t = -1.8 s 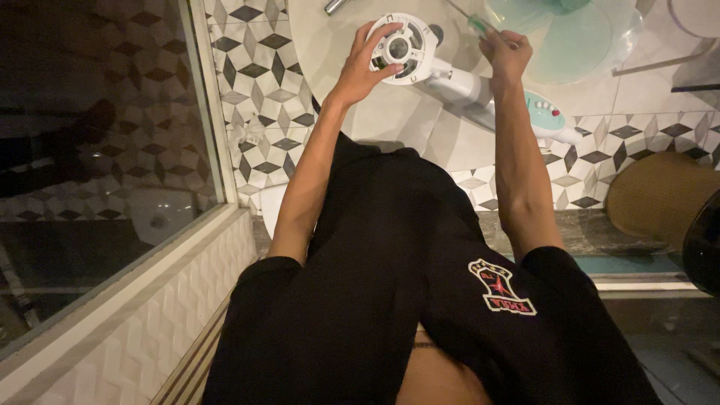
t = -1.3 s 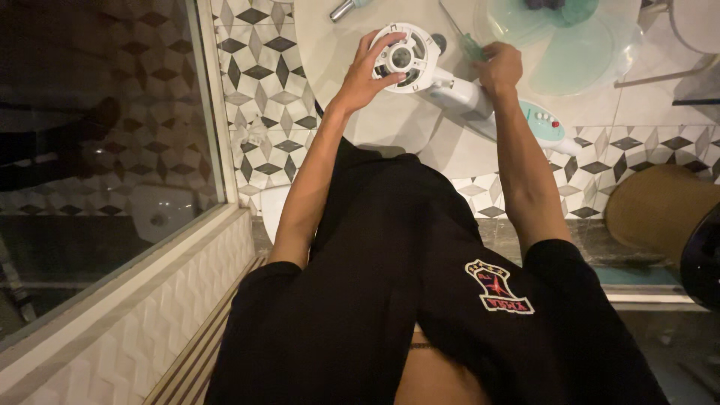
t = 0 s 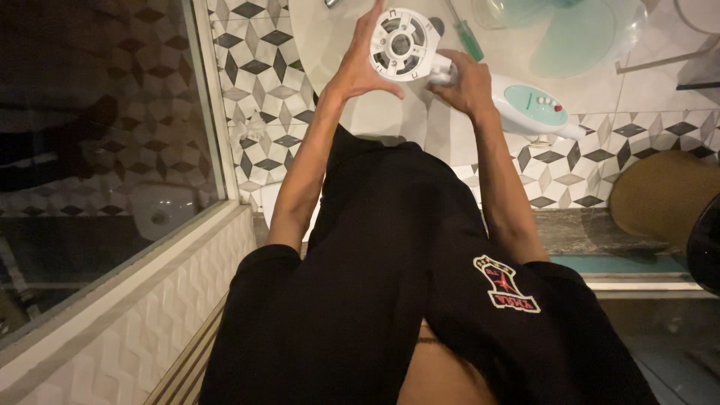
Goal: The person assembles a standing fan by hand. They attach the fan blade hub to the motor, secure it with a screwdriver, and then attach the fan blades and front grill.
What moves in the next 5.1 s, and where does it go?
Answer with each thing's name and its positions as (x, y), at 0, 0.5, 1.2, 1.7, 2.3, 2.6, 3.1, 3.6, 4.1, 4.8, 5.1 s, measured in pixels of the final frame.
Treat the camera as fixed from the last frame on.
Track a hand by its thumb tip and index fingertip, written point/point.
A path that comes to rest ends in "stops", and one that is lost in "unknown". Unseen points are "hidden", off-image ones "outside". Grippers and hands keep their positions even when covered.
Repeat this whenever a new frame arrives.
white fan body with motor head: (467, 85) (471, 88) (468, 88) (472, 85) (469, 87) (465, 82) (478, 91) (471, 101) (482, 103) stops
translucent teal fan blade: (565, 11) (565, 11) (565, 11) (565, 11) (565, 11) (565, 11) (565, 11) (565, 11) outside outside (665, 2)
left hand: (403, 95)/(382, 2) (392, 84)/(391, 10) (394, 87)/(400, 4) (395, 87)/(409, 2) (408, 87)/(400, 12) (409, 83)/(398, 15) (414, 87)/(401, 6) (410, 106)/(397, 27) (414, 110)/(407, 30) (415, 106)/(410, 27) (417, 104)/(411, 24)
right hand: (429, 91)/(440, 53) (430, 93)/(440, 60) (426, 88)/(442, 59) (426, 86)/(441, 58) (424, 88)/(443, 62) (428, 85)/(446, 61) (448, 89)/(468, 52) (580, 30)/(618, 0) (586, 20)/(612, 9) (567, 17)/outside (571, 23)/(614, 2)

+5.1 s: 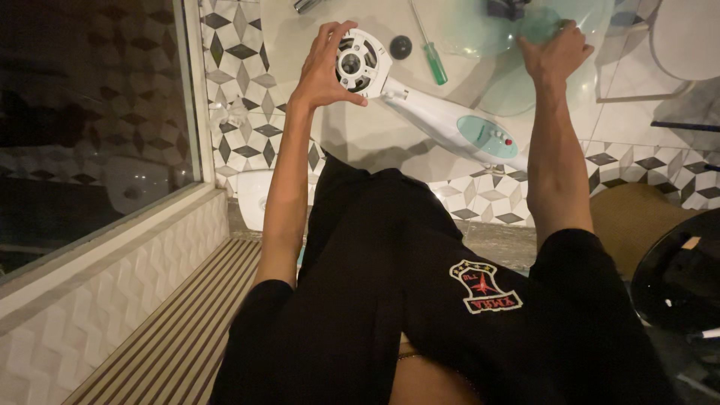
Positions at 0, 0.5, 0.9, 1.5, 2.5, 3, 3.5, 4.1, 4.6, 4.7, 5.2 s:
white fan body with motor head: (428, 110) (428, 109) (423, 109) (418, 109) (405, 114) (401, 112) (400, 110) (414, 117) stops
translucent teal fan blade: (540, 26) (554, 41) (526, 60) hidden (255, 40) (23, 29) (215, 50) (260, 71) (264, 68) stops
left hand: (362, 108)/(354, 26) (362, 103)/(354, 24) (360, 100)/(350, 20) (357, 98)/(344, 17) (356, 105)/(327, 27) (356, 98)/(331, 27) (356, 94)/(332, 18) (352, 96)/(346, 27) (353, 98)/(350, 33) (352, 99)/(350, 32) (358, 94)/(355, 42)
right hand: (522, 40)/(562, 24) (549, 53)/(588, 17) unknown

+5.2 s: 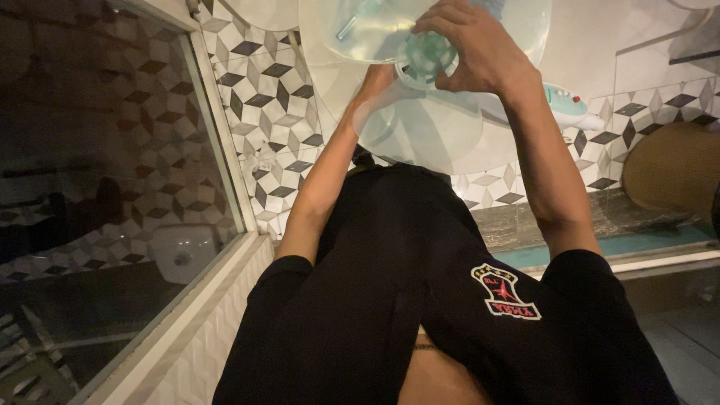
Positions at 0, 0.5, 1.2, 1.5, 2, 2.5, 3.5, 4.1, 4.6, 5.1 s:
white fan body with motor head: (488, 99) (487, 97) (489, 100) (477, 101) (463, 106) (471, 107) (475, 103) (471, 103) (470, 95) (466, 86)
translucent teal fan blade: (430, 53) (434, 48) (432, 45) (415, 47) (405, 41) (412, 44) (419, 55) (417, 53) (412, 54) (417, 48)
left hand: (424, 89)/(416, 39) (418, 88)/(405, 32) (418, 78)/(410, 37) (413, 78)/(404, 37) (411, 74)/(402, 33) (406, 76)/(399, 38) (409, 75)/(404, 42) (407, 75)/(400, 49) (393, 91)/(381, 38) (419, 64)/(419, 16)
right hand: (442, 79)/(420, 32) (443, 74)/(421, 33) (430, 76)/(425, 18) (423, 73)/(409, 23) (413, 70)/(399, 18) (418, 71)/(412, 16) (419, 82)/(420, 33) (416, 80)/(420, 31) (411, 82)/(411, 29) (406, 74)/(419, 11)

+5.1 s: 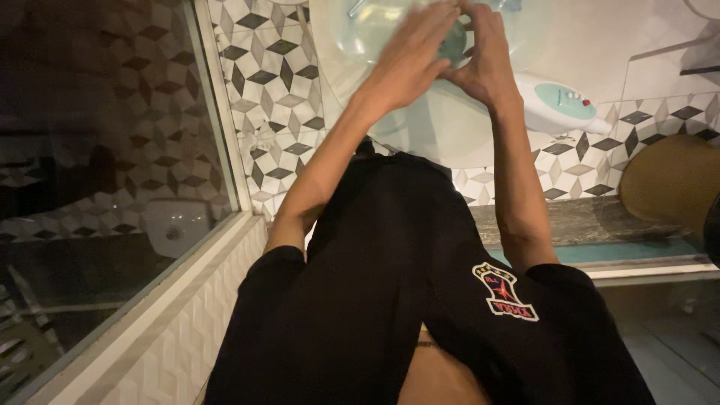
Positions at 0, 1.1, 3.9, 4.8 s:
translucent teal fan blade: (448, 43) (448, 49) hidden outside
left hand: (449, 59)/(454, 11) (453, 70)/(457, 28) unknown
right hand: (433, 69)/(453, 5) (486, 94)/(492, 80) (472, 88)/(479, 74) (481, 83)/(490, 70)

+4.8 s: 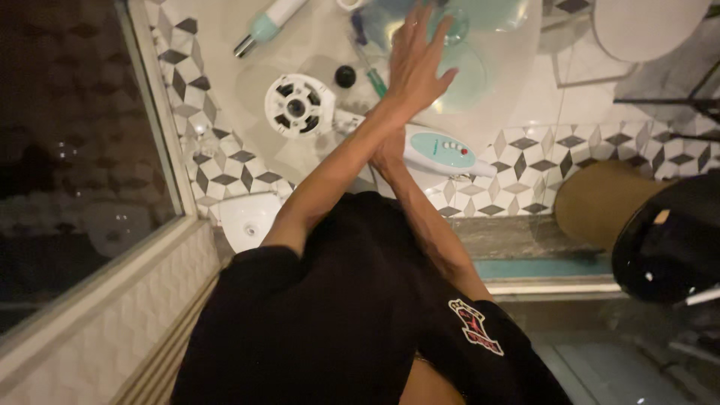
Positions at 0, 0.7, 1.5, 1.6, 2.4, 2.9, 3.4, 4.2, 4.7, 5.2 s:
white fan body with motor head: (371, 130) (372, 138) (364, 131) (364, 136) (347, 115) (351, 110) (340, 110) (318, 106) (314, 96) (309, 107)
left hand: (447, 71)/(441, 18) (326, 130)/(255, 79) (308, 126)/(258, 80) (317, 121)/(254, 82) (308, 95)/(237, 109) (372, 96)/(318, 108) (366, 97)/(313, 108) (347, 94)/(285, 117) (342, 85)/(279, 109) (330, 93)/(271, 118)
right hand: (358, 128)/(366, 114) (347, 140)/(359, 114) (347, 136)/(362, 112) (347, 137)/(362, 112) (362, 150)/(367, 102) (378, 156)/(383, 101) (394, 170)/(408, 110) (404, 163)/(397, 97) (433, 116)/(438, 64) (516, 0)/outside

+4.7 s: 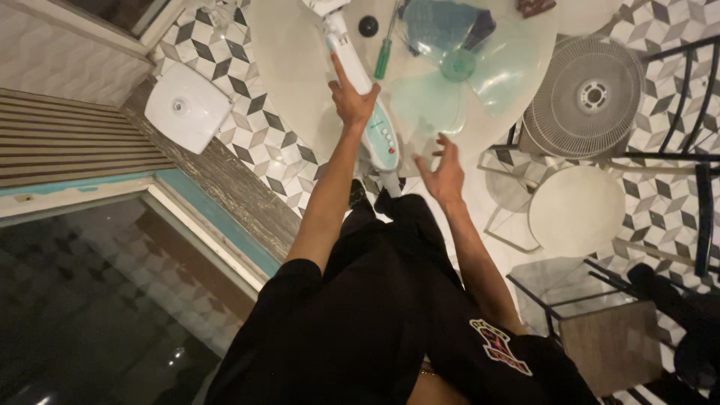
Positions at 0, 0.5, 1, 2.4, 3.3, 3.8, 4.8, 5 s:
white fan body with motor head: (356, 74) (343, 76) (301, 110) (295, 100) (330, 67) (351, 84) (396, 136) (401, 136)
white wire fan grille: (589, 96) (589, 96) (589, 96) (652, 121) (535, 48) (444, 29) (381, 70) (387, 73)
left hand: (376, 88)/(329, 54) (362, 85)/(315, 53) (327, 123)/(276, 97) (324, 119)/(271, 85) (352, 82)/(303, 48) (380, 115)/(339, 79) (418, 158)/(385, 136) (420, 163)/(387, 139)
right hand: (414, 158)/(442, 133) (495, 145)/(521, 133) (542, 131)/(581, 113) (683, 125)/(675, 134) (591, 50)/(549, 36) (492, 49)/(458, 31) (447, 68)/(408, 50) (444, 66)/(406, 49)

